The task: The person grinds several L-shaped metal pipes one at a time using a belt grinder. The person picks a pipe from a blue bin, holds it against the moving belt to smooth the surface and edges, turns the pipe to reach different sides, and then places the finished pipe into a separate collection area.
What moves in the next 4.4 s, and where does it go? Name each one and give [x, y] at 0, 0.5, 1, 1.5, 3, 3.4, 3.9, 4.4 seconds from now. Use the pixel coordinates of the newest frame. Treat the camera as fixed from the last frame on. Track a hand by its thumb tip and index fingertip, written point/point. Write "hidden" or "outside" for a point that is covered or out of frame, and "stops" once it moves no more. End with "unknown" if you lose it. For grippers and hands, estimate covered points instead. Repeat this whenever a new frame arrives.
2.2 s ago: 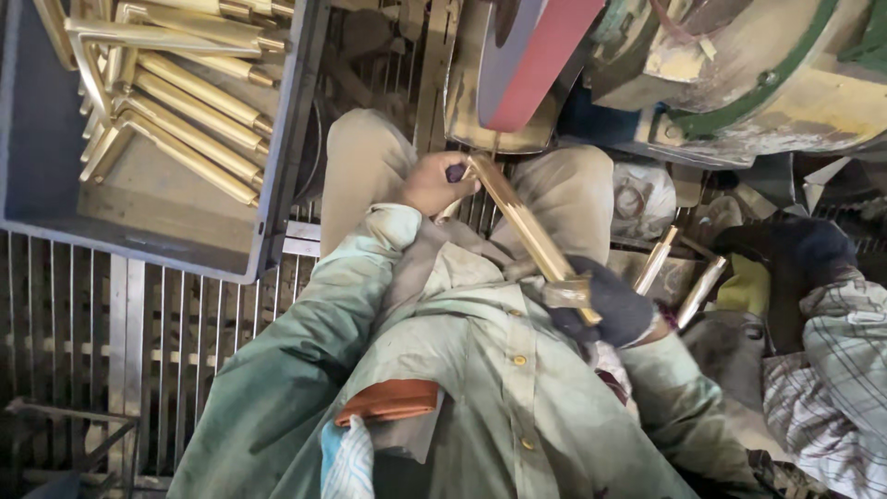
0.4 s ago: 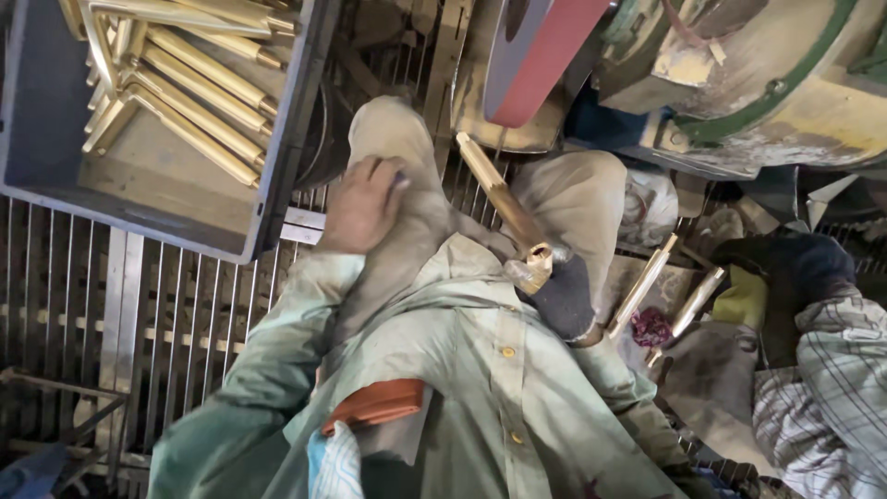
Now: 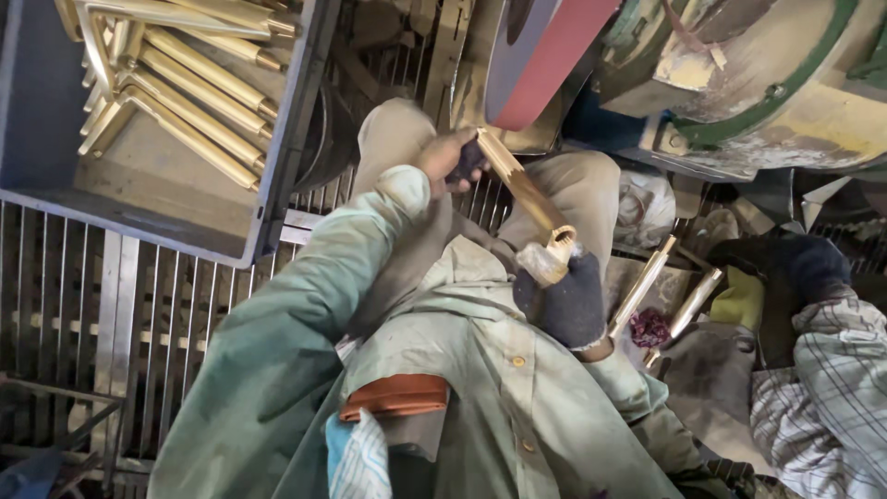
L-shaped brass pipe: [525, 190] [514, 177] [506, 177] [504, 180] [499, 172] [502, 182] [501, 179] [508, 181]
right hand: [531, 257]/[523, 263] [506, 219]/[500, 234] [497, 199]/[488, 218] [493, 220]/[486, 230] [504, 194]/[528, 174] [501, 207]/[536, 190] [493, 204]/[518, 205] [501, 208]/[520, 214]

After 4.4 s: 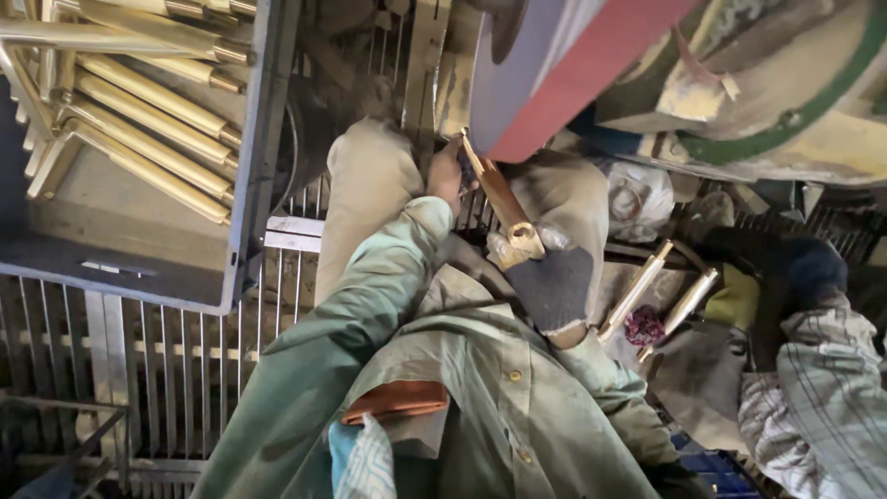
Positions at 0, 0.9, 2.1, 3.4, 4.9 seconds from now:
left hand: [457, 137]/[472, 149] [457, 135]/[473, 150] [462, 135]/[480, 144] [475, 137]/[489, 150] [461, 136]/[473, 150]
right hand: [493, 244]/[513, 247] [500, 266]/[510, 261] [532, 254]/[511, 256] [477, 224]/[440, 202] [462, 266]/[447, 258]

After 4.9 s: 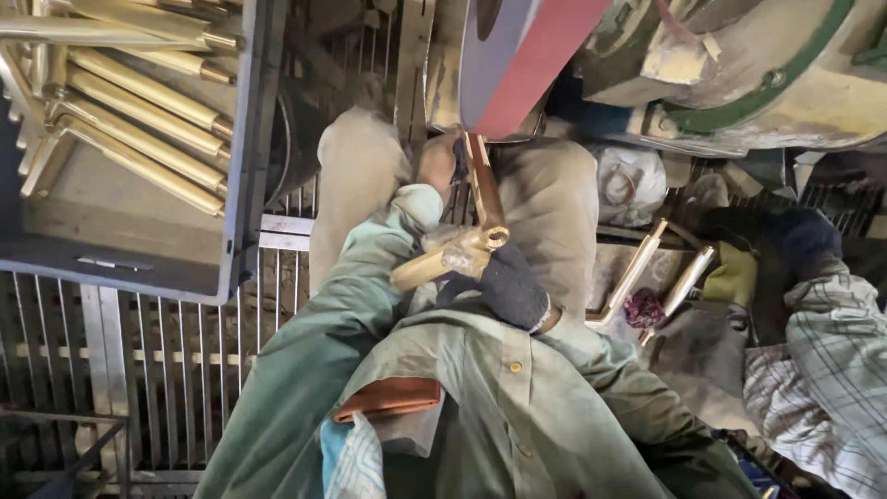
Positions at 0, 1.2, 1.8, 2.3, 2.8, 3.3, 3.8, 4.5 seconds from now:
L-shaped brass pipe: [485, 191] [482, 186] [480, 187] [482, 183] [479, 188] [505, 186] [548, 213] [554, 173]
left hand: [455, 129]/[467, 142] [453, 124]/[471, 140] [452, 130]/[464, 145] [450, 126]/[469, 134] [450, 125]/[468, 133] [445, 127]/[467, 138] [411, 145]/[453, 156] [446, 122]/[450, 132]
right hand: [456, 257]/[441, 249] [460, 264]/[451, 256] [454, 248]/[440, 244] [460, 265]/[456, 259] [468, 239]/[458, 238] [510, 281]/[515, 274] [619, 269]/[632, 237] [606, 211]/[618, 183]

